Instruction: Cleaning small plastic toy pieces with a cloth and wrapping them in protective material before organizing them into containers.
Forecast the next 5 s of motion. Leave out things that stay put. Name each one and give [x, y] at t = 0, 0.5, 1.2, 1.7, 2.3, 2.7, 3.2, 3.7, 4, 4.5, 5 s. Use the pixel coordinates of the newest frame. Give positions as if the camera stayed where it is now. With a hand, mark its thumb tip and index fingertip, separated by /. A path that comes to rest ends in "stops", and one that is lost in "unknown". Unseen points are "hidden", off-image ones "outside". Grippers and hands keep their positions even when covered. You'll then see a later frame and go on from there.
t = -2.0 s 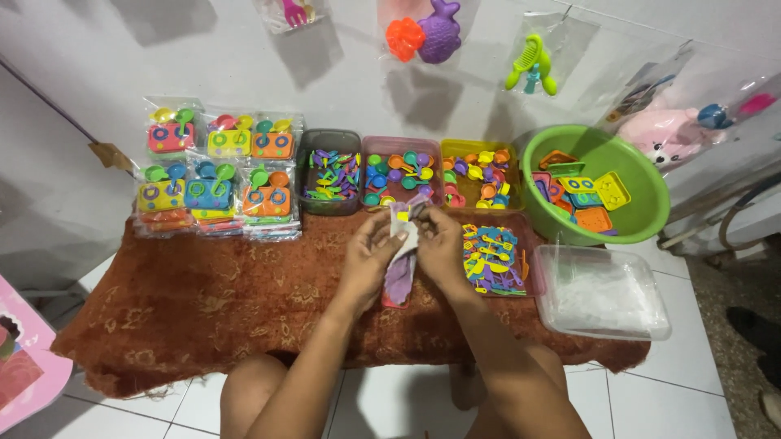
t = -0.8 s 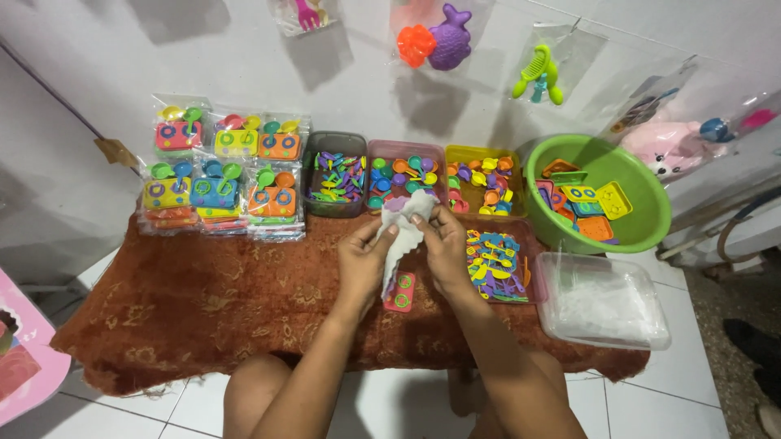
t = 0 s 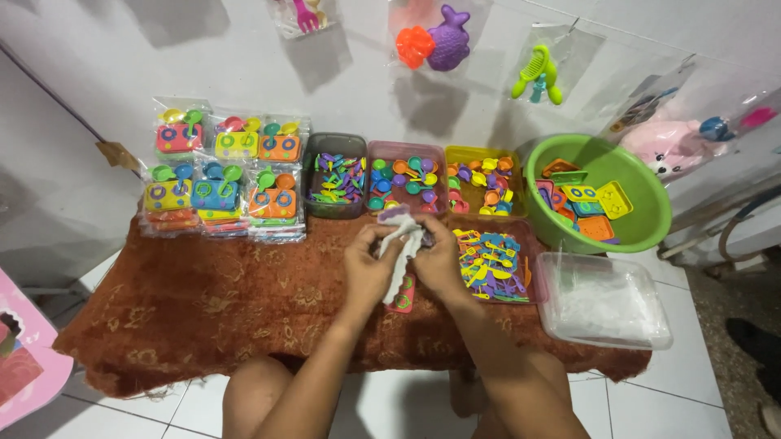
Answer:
purple and white cloth: [400, 244] [404, 243] [384, 241] [401, 244] [382, 235] [402, 245] [376, 236] [387, 231] [381, 232] [390, 233] [393, 242]
small yellow toy pot: hidden hidden hidden hidden hidden hidden [374, 219] hidden hidden hidden [395, 224]
left hand: [406, 239]/[401, 231] [400, 238]/[396, 226] [368, 227]/[375, 225] [393, 234]/[384, 217] [372, 222]/[364, 198] [392, 239]/[376, 205] [357, 224]/[356, 208] [385, 231]/[367, 200] [373, 222]/[364, 203] [389, 239]/[384, 220] [393, 234]/[387, 218]
right hand: [398, 240]/[405, 224] [416, 243]/[409, 233] [398, 250]/[397, 250] [402, 261]/[393, 229] [420, 217]/[420, 215] [399, 244]/[395, 240] [399, 233]/[395, 239] [402, 245]/[388, 218] [400, 253]/[391, 237] [408, 249]/[392, 235] [407, 232]/[407, 225]

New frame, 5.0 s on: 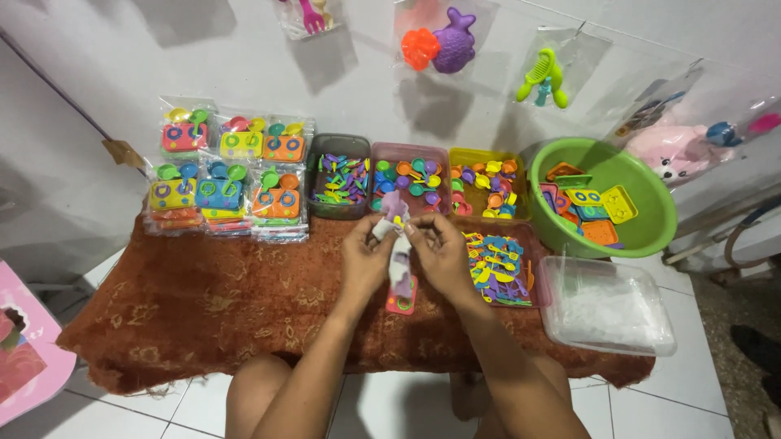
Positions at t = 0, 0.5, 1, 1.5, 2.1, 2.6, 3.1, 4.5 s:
purple and white cloth: [395, 240] [396, 248] [398, 248] [403, 259] [394, 258] [390, 248] [393, 257] [398, 271]
small yellow toy pot: [398, 222] [401, 234] [403, 238] [402, 234] [399, 234] [395, 235] [407, 240] hidden
left hand: [396, 233]/[390, 216] [394, 239]/[393, 224] [400, 241]/[396, 218] [396, 240]/[400, 230] [395, 240]/[394, 231] [395, 244]/[395, 226] [406, 241]/[398, 223] [399, 246]/[403, 232]
right hand: [410, 230]/[410, 224] [398, 247]/[398, 217] [401, 251]/[403, 228] [400, 252]/[403, 223] [396, 249]/[395, 227] [399, 242]/[395, 230] [412, 229]/[403, 224] [414, 228]/[410, 233]

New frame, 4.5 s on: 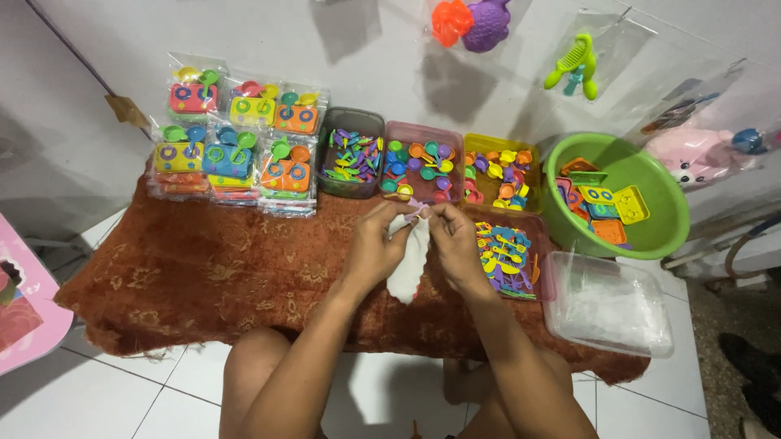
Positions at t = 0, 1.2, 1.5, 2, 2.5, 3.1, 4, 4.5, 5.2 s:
purple and white cloth: [409, 254] [409, 241] [414, 241] [401, 250] [381, 209] [324, 196] [309, 182] [278, 169] [315, 174]
small yellow toy pot: hidden hidden [427, 221] [432, 218] [436, 214] [391, 240] stops
left hand: [413, 228]/[418, 215] [414, 226]/[411, 211] [412, 228]/[413, 207] [411, 229]/[403, 214] [373, 202]/[362, 177] [314, 207]/[285, 161] [284, 174]/[295, 166] [268, 182]/[267, 172] [305, 186]/[302, 178]
right hand: [429, 211]/[424, 216] [430, 213]/[416, 231] [434, 212]/[419, 227] [418, 247]/[418, 226] [430, 226]/[439, 213] [400, 245]/[398, 233] [425, 175]/[426, 178] [415, 184]/[418, 181] [413, 174]/[415, 172]

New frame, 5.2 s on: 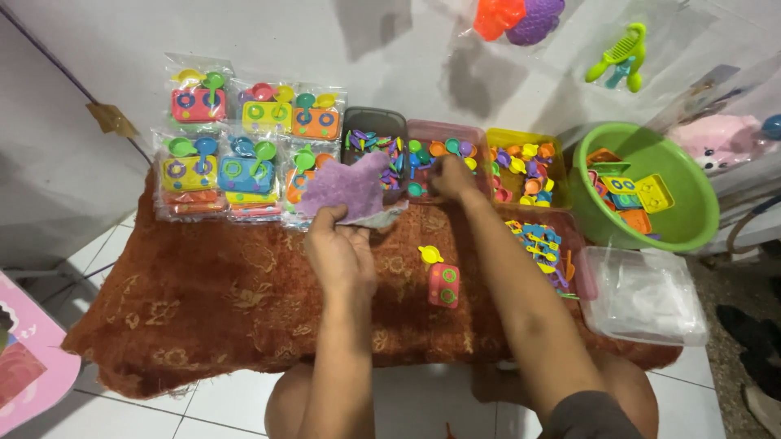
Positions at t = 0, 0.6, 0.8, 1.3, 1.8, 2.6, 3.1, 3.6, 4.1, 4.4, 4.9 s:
purple and white cloth: [351, 193] [367, 193] [391, 197] [454, 234] [448, 236] [458, 238] [467, 248] [464, 249] [465, 252] [465, 244] [475, 244]
small blue toy pan: hidden [440, 160] [444, 176] [468, 244] [461, 226] hidden hidden hidden hidden hidden hidden
left hand: [342, 207]/[336, 197] [349, 198]/[351, 191] [377, 197]/[381, 191] [442, 240]/[437, 212] [458, 238]/[447, 217] [463, 236]/[452, 222] [458, 238]/[456, 231] [457, 229]/[448, 221] [459, 226]/[450, 224] [448, 218]/[448, 222] [466, 233]/[460, 222]
right hand: [433, 178]/[433, 175] [450, 159]/[451, 152] [452, 172]/[452, 160] [481, 237]/[478, 237] [439, 253]/[430, 247] [455, 231]/[463, 208] [483, 227]/[473, 223] [479, 229]/[474, 224] [474, 242]/[474, 229] [485, 226]/[470, 215] [481, 224]/[476, 218]

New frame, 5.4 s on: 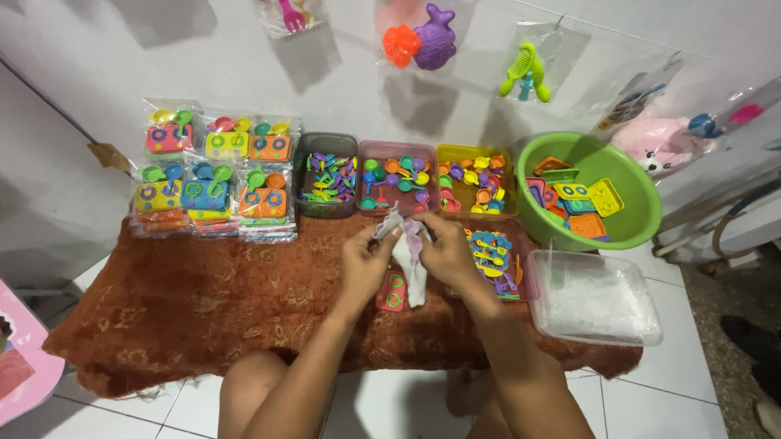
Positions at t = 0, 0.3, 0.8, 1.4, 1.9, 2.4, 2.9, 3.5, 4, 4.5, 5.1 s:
left hand: [401, 232]/[400, 234] [399, 232]/[399, 232] [405, 234]/[403, 237] [391, 224]/[388, 225] [405, 243]/[407, 240] [398, 234]/[397, 245] [393, 239]/[392, 239] [396, 240]/[394, 240] [398, 244]/[394, 231] [393, 228]/[391, 222] [378, 230]/[375, 221]
right hand: [415, 237]/[406, 222] [418, 236]/[404, 219] [415, 228]/[407, 223] [413, 223]/[412, 207] [425, 233]/[408, 211] [424, 235]/[412, 218] [404, 241]/[403, 217] [418, 236]/[405, 207] [414, 223]/[417, 212] [406, 231]/[402, 217] [410, 216]/[406, 207]

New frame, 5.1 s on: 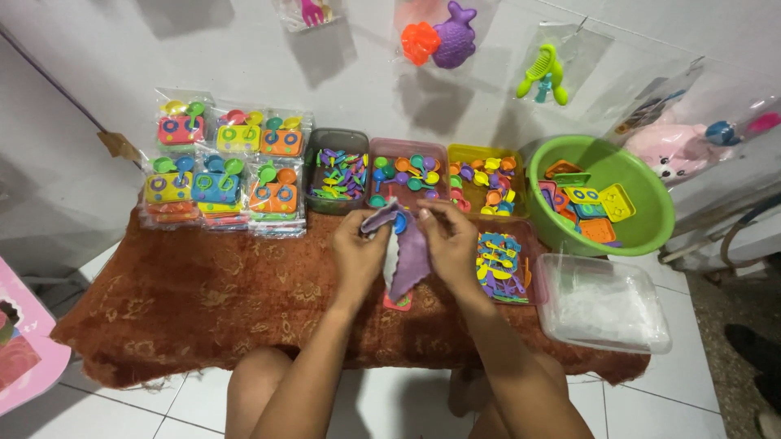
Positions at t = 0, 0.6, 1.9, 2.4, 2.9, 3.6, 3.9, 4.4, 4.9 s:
purple and white cloth: [404, 249] [398, 242] [266, 285] [266, 285] [279, 254] [220, 232] [198, 223] [204, 220] [270, 233]
small blue toy pan: [400, 223] [399, 239] [383, 244] [383, 244] [383, 244] [383, 244] hidden hidden hidden
left hand: [388, 228]/[386, 219] [384, 246]/[401, 232] [213, 192]/[231, 189] [271, 239]/[269, 248] [311, 255]/[301, 257] [262, 216]/[272, 216] [263, 217]/[260, 217] [258, 215]/[262, 215] [294, 226]/[321, 218]
right hand: [422, 215]/[418, 205] [425, 225]/[421, 218] [306, 170]/[308, 168] [347, 166]/[345, 164] [349, 176]/[348, 173] [351, 160]/[352, 156] [346, 175]/[346, 173] [340, 170]/[342, 171] [320, 239]/[308, 234]

